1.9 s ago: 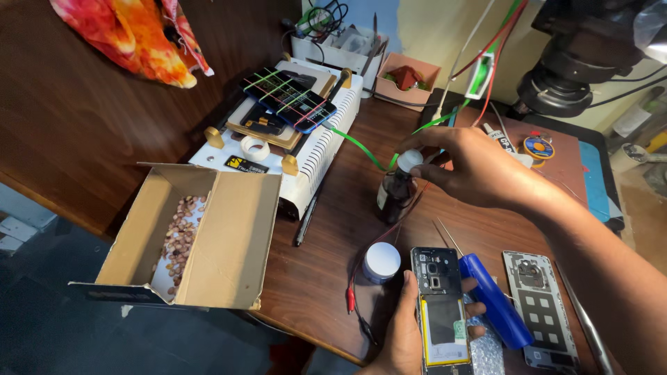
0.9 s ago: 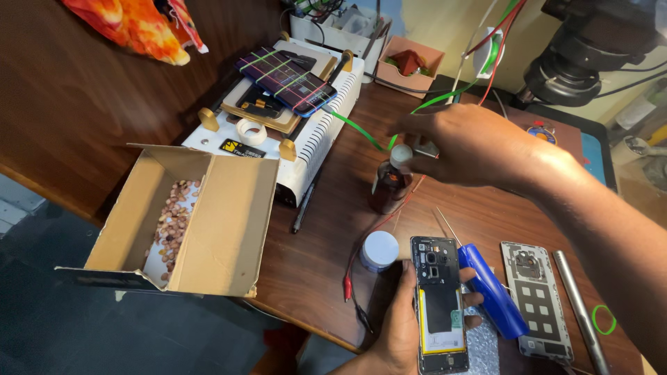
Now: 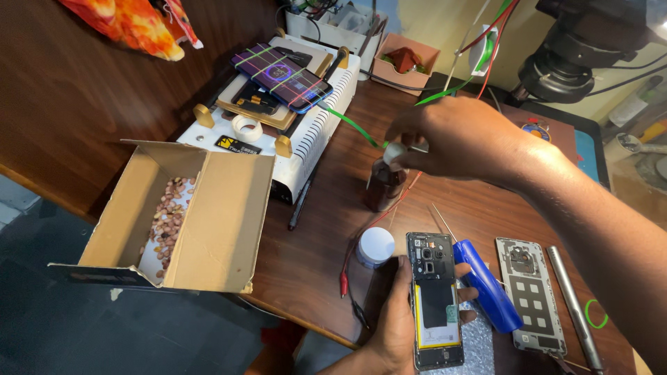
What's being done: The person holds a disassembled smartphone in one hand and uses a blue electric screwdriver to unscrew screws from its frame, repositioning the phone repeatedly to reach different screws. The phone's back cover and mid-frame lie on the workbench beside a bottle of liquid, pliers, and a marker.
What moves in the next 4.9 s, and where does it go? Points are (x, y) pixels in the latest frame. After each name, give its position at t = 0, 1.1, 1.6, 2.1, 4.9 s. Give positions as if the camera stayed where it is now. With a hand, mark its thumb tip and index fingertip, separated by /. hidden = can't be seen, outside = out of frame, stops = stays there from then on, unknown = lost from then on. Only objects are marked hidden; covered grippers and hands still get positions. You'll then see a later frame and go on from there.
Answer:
right hand: (401, 159)/(395, 140) (397, 161)/(405, 142) (386, 164)/(393, 144) (382, 161)/(382, 144) unknown

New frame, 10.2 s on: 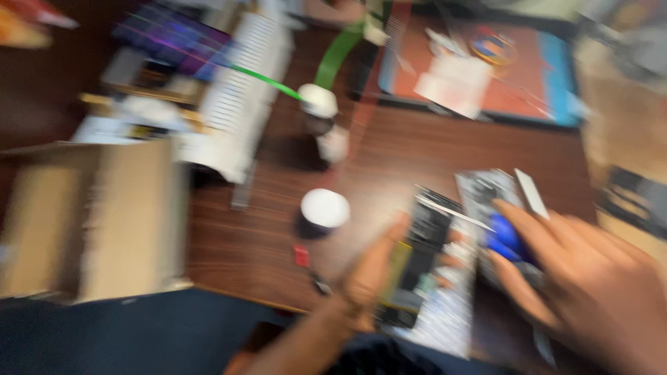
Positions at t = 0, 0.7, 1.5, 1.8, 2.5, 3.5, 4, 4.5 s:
blue electric screwdriver: (509, 237) (504, 254) (499, 271) (501, 253) (497, 251) (492, 265) (504, 262) (501, 260)

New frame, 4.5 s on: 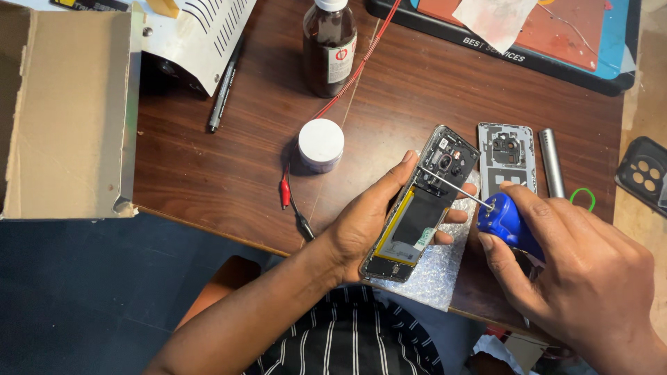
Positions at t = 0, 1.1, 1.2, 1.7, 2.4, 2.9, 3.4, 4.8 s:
blue electric screwdriver: (511, 225) (498, 246) (497, 246) (494, 253) (488, 261) (500, 260) (502, 260) (492, 276)
left hand: (406, 152)/(465, 175) (407, 152)/(467, 174) (408, 152)/(470, 184) (406, 152)/(466, 170) (407, 150)/(467, 166) (409, 149)/(466, 164) stops
right hand: (487, 237)/(509, 185) (478, 256)/(495, 203) (476, 256)/(494, 205) (475, 265)/(491, 211) (472, 272)/(484, 222) (486, 275)/(500, 217) (491, 278)/(503, 216) (482, 296)/(494, 236)

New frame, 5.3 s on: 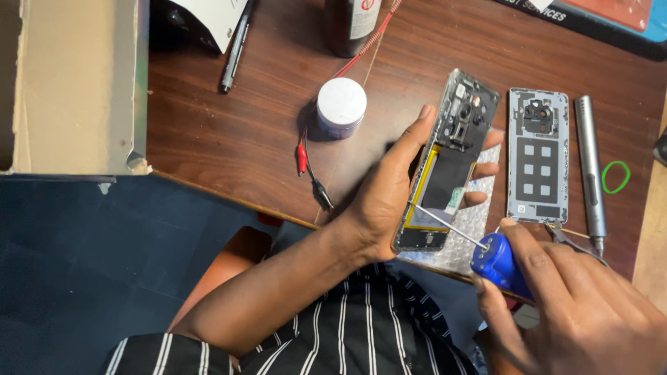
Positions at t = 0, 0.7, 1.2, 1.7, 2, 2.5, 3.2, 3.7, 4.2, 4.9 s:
disassembled smartphone: (446, 164) (415, 137) (408, 136) (414, 142) (415, 143) (416, 141) (437, 159) (445, 177) (449, 179) (454, 181)
blue electric screwdriver: (503, 269) (473, 289) (462, 299) (465, 297) (466, 298) (465, 301) (482, 298) (482, 289) (481, 289) (485, 295)
left hand: (422, 109)/(487, 122) (363, 92)/(438, 86) (354, 93)/(425, 79) (366, 94)/(430, 87) (367, 96)/(433, 92) (370, 93)/(435, 91) (395, 99)/(476, 123) (415, 113)/(489, 154) (422, 117)/(496, 166) (429, 119)/(504, 176)
right hand: (488, 279)/(509, 221) (447, 292)/(480, 245) (437, 299)/(464, 258) (441, 299)/(469, 257) (443, 302)/(470, 256) (441, 303)/(466, 258) (458, 308)/(477, 254) (464, 305)/(473, 243) (466, 309)/(471, 245) (470, 316)/(473, 255)

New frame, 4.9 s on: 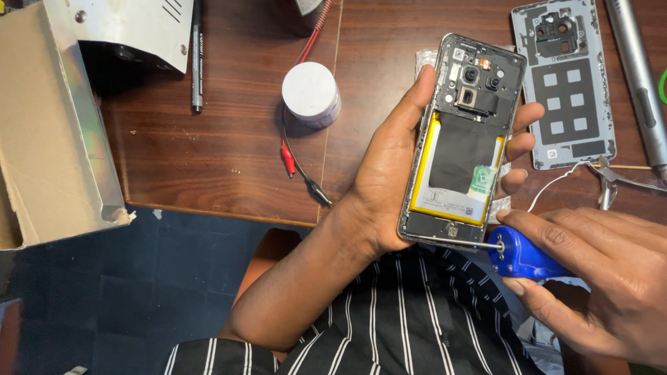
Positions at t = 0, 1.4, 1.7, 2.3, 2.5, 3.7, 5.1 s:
blue electric screwdriver: (527, 256) (538, 263) (541, 266) (546, 270) (548, 270) (563, 275) (537, 272)
left hand: (419, 77)/(520, 121) (414, 75)/(509, 106) (414, 74)/(511, 107) (411, 72)/(508, 99) (413, 70)/(508, 99) (407, 74)/(497, 99) (401, 63)/(498, 91)
right hand: (514, 282)/(506, 215) (525, 287)/(519, 221) (527, 290)/(519, 222) (531, 291)/(524, 224) (532, 292)/(525, 224) (544, 300)/(538, 230) (517, 291)/(519, 229)

